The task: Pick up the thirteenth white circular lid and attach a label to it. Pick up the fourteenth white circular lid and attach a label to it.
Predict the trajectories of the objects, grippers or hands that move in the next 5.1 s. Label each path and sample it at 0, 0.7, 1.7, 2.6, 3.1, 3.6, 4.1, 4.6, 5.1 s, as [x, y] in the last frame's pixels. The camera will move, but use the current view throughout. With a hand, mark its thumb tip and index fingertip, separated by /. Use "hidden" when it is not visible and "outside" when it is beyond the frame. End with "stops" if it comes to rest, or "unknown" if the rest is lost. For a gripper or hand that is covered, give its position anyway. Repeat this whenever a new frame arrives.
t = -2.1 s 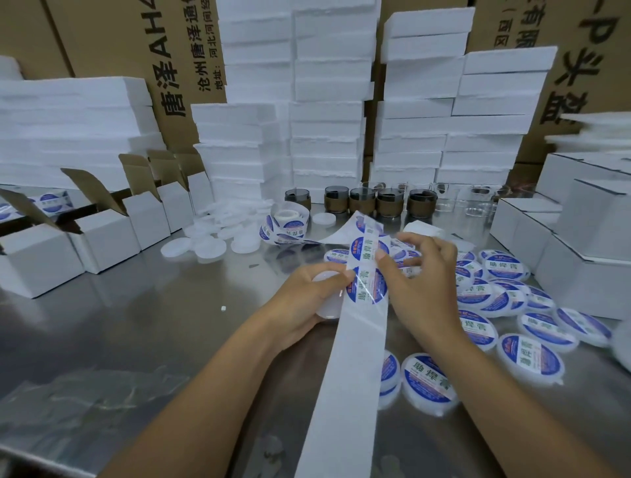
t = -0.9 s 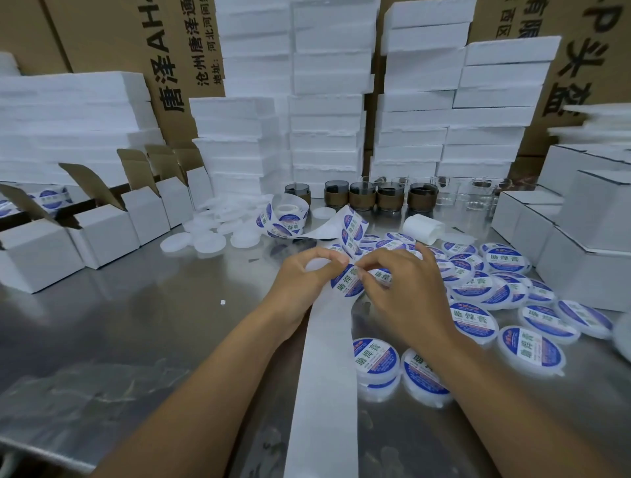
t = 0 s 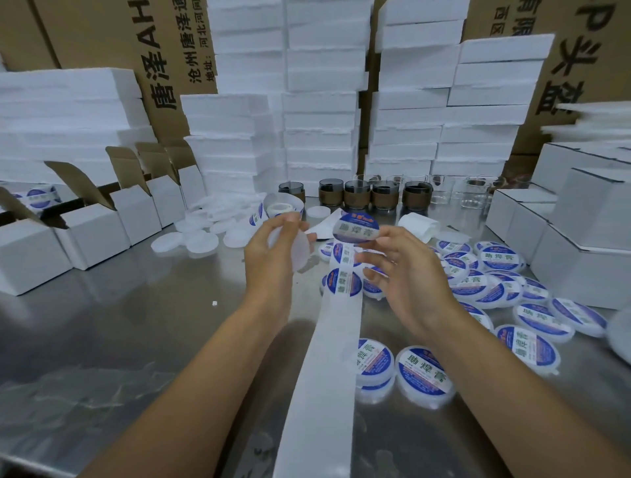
white circular lid: [293, 248] [327, 270] [332, 273] [340, 274] [341, 280] [343, 277] [340, 260] [352, 255] [345, 246]
round blue label: [356, 228] [330, 262] [332, 272] [340, 273] [341, 280] [343, 277] [340, 260] [352, 254] [345, 246]
left hand: [292, 214]/[300, 214] [304, 229]/[348, 243] [312, 232]/[348, 246] [353, 268]/[364, 242] [348, 257]/[370, 246] [348, 248]/[366, 240] [352, 249]/[356, 246] [364, 268]/[363, 248] [344, 245]/[350, 235]
right hand: [372, 239]/[369, 232] [337, 259]/[342, 257] [339, 269]/[344, 265] [349, 260]/[356, 269] [349, 254]/[357, 262] [353, 245]/[364, 243] [353, 248]/[360, 249] [366, 240]/[366, 244] [350, 249]/[356, 236]

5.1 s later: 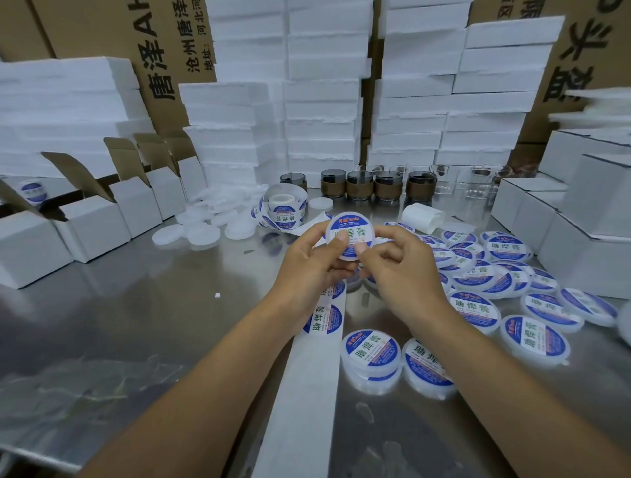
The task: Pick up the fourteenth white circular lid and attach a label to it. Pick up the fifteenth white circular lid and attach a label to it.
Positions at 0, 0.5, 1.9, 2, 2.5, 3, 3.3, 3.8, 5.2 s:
white circular lid: [350, 236] [392, 251] [372, 274] [372, 274] [372, 274] [372, 274] hidden hidden hidden
white circular lid: hidden hidden hidden hidden hidden [319, 249] [326, 260] [311, 256] [306, 265]
white circular lid: [241, 230] [241, 230] [245, 235] [246, 239] [241, 249] [236, 260] stops
round blue label: [350, 236] [392, 250] [372, 271] [372, 271] [372, 271] [372, 271] hidden hidden hidden
round blue label: [323, 319] [323, 319] [323, 319] [323, 319] [323, 319] [323, 319] [323, 319] [323, 319] [343, 262]
round blue label: [333, 289] [333, 289] [333, 289] [333, 289] [333, 289] [333, 289] [333, 289] [333, 289] [349, 225]
label roll backing strip: [317, 353] [317, 353] [317, 353] [317, 353] [317, 353] [317, 353] [317, 353] [317, 353] [325, 337]
left hand: [348, 235]/[354, 226] [304, 218]/[305, 219] [255, 242]/[246, 247] [258, 246]/[248, 254] [253, 247]/[250, 257] [301, 227]/[322, 226] [311, 228]/[340, 236] [320, 233]/[327, 231] [333, 246]/[339, 247]
right hand: [354, 239]/[361, 226] [395, 251]/[409, 227] [386, 256]/[395, 247] [383, 257]/[393, 248] [385, 253]/[393, 243] [369, 235]/[369, 232] [345, 245]/[337, 250] [336, 260]/[345, 267] [352, 247]/[359, 225]

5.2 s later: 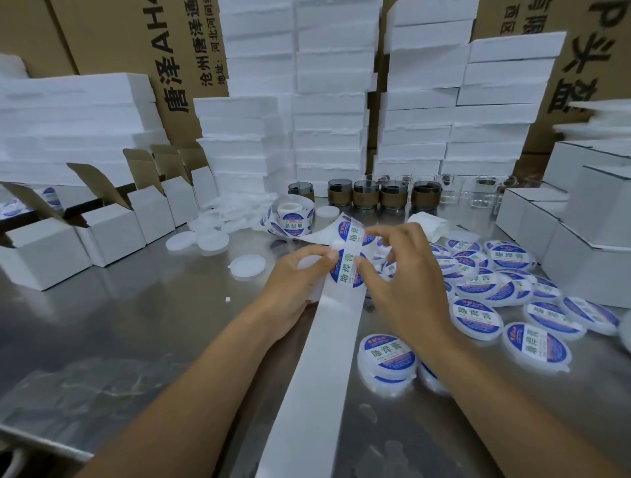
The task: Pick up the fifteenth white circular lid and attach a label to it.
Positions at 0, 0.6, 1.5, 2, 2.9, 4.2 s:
white circular lid: [313, 271] [315, 268] [312, 270] [301, 263] [322, 275] [328, 277]
round blue label: [348, 268] [352, 271] [343, 281] [340, 277] [333, 259] [328, 276]
round blue label: [354, 233] [341, 238] [351, 241] [342, 240] [325, 302] [325, 302]
label roll backing strip: [330, 340] [326, 346] [321, 346] [310, 347] [312, 355] [312, 355]
left hand: [339, 253]/[344, 254] [349, 258]/[351, 261] [337, 260]/[342, 262] [322, 253]/[325, 258] [295, 227]/[349, 238] [304, 228]/[346, 252]
right hand: [357, 254]/[364, 233] [346, 266]/[352, 252] [354, 269]/[350, 267] [359, 269]/[353, 270] [338, 255]/[346, 256] [332, 274]/[342, 277]

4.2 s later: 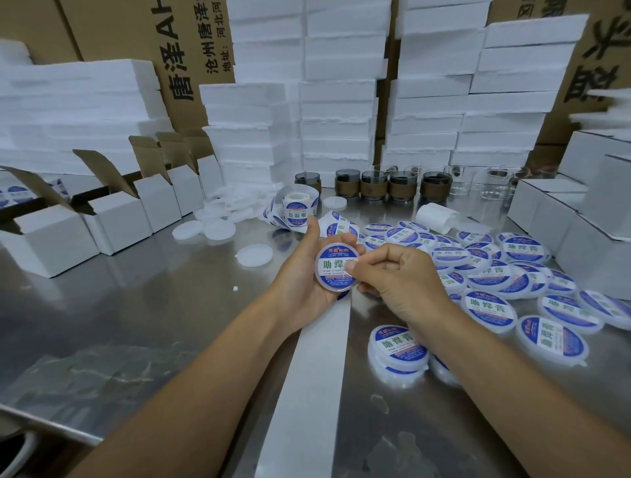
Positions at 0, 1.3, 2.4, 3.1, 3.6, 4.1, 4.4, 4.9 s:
white circular lid: [337, 267] [343, 268] [362, 256] [356, 237] [410, 254] [410, 254] [410, 254] hidden
white circular lid: [254, 255] [254, 255] [254, 255] [254, 255] [261, 254] [269, 260] [290, 258] [344, 253]
round blue label: [337, 266] [343, 268] [362, 255] [356, 236] [410, 252] [410, 252] [410, 252] hidden
left hand: [314, 217]/[357, 242] [352, 244]/[372, 235] [372, 265]/[370, 247] [350, 243]/[345, 231] [270, 255]/[267, 240] [264, 265]/[268, 267] [291, 224]/[299, 239] [325, 232]/[348, 239]
right hand: [342, 264]/[353, 267] [348, 250]/[358, 259] [370, 235]/[369, 246] [355, 245]/[368, 221] [409, 240]/[422, 208] [419, 242]/[425, 221] [395, 243]/[393, 224] [357, 247]/[357, 241]

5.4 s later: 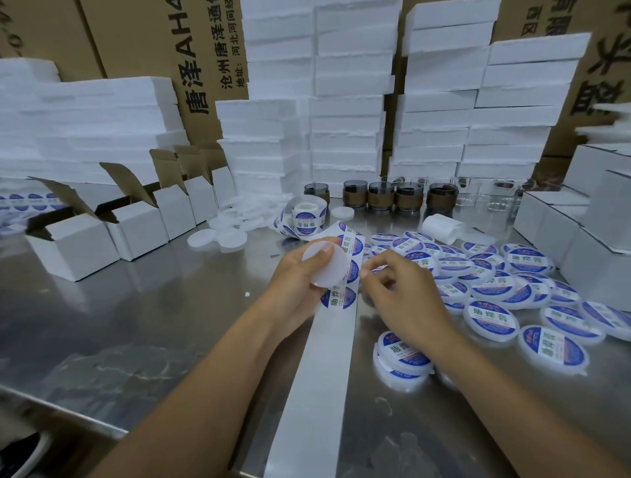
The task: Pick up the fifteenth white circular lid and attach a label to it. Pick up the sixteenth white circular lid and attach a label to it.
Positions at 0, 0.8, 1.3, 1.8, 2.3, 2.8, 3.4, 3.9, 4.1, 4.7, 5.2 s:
white circular lid: [326, 264] [306, 266] [321, 275] [325, 279] [321, 275] [306, 262] [333, 268] [338, 270] [340, 271] [342, 272] [346, 274]
round blue label: [337, 298] [350, 282] [355, 272] [360, 276] [353, 283] [373, 252] [344, 252] [338, 268] [340, 270] [341, 272] [346, 274]
label roll backing strip: [328, 350] [348, 345] [351, 341] [348, 340] [344, 343] [334, 339] [322, 351] stops
left hand: [331, 246]/[341, 244] [313, 252]/[317, 240] [338, 255]/[343, 256] [346, 255]/[357, 262] [345, 257]/[348, 262] [327, 249]/[326, 254] [307, 225]/[361, 237] [316, 226]/[356, 246] [319, 227]/[360, 245] [322, 229]/[363, 245] [347, 245]/[370, 248]
right hand: [360, 267]/[360, 271] [359, 265]/[359, 270] [363, 266]/[367, 239] [359, 270]/[363, 249] [361, 275]/[357, 270] [382, 256]/[389, 254] [349, 256]/[358, 255] [344, 270]/[353, 268] [344, 269]/[355, 270] [347, 271]/[357, 274] [350, 270]/[363, 275]

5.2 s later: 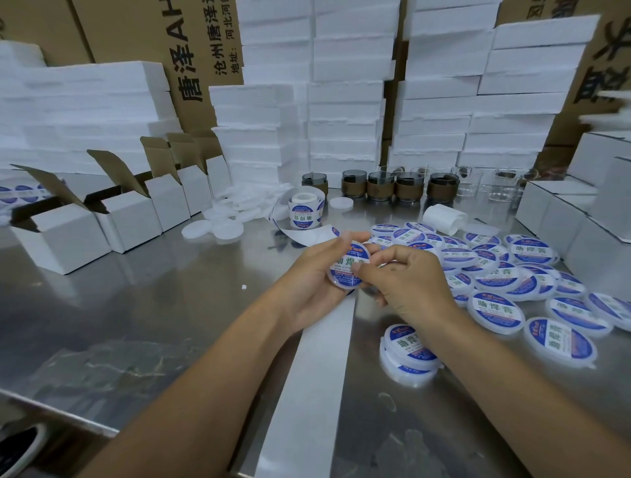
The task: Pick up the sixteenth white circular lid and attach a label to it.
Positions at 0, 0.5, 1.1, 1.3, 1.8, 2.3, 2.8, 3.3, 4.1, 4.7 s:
white circular lid: [348, 265] [349, 264] [350, 267] [342, 260] [360, 247] [360, 244] [415, 237] [411, 254] [402, 257] [402, 257]
white circular lid: [228, 230] [228, 230] [228, 230] [228, 230] [228, 230] [228, 230] [228, 230] [228, 230] [237, 235] [357, 237]
round blue label: [348, 265] [349, 264] [350, 267] [342, 260] [360, 246] [360, 243] [415, 236] [411, 251] [402, 255] [402, 255]
left hand: [348, 236]/[372, 239] [354, 250]/[374, 239] [358, 245]/[375, 250] [347, 239]/[356, 243] [367, 257]/[368, 243] [359, 252]/[364, 242] [334, 233]/[336, 224] [287, 227]/[290, 224] [235, 235]/[233, 244] [336, 224]/[350, 227]
right hand: [350, 261]/[364, 267] [361, 254]/[369, 262] [362, 245]/[359, 261] [352, 259]/[351, 246] [378, 238]/[378, 246] [371, 243]/[376, 234] [420, 234]/[426, 218] [420, 242]/[430, 232] [412, 257]/[410, 252] [399, 227]/[389, 223]

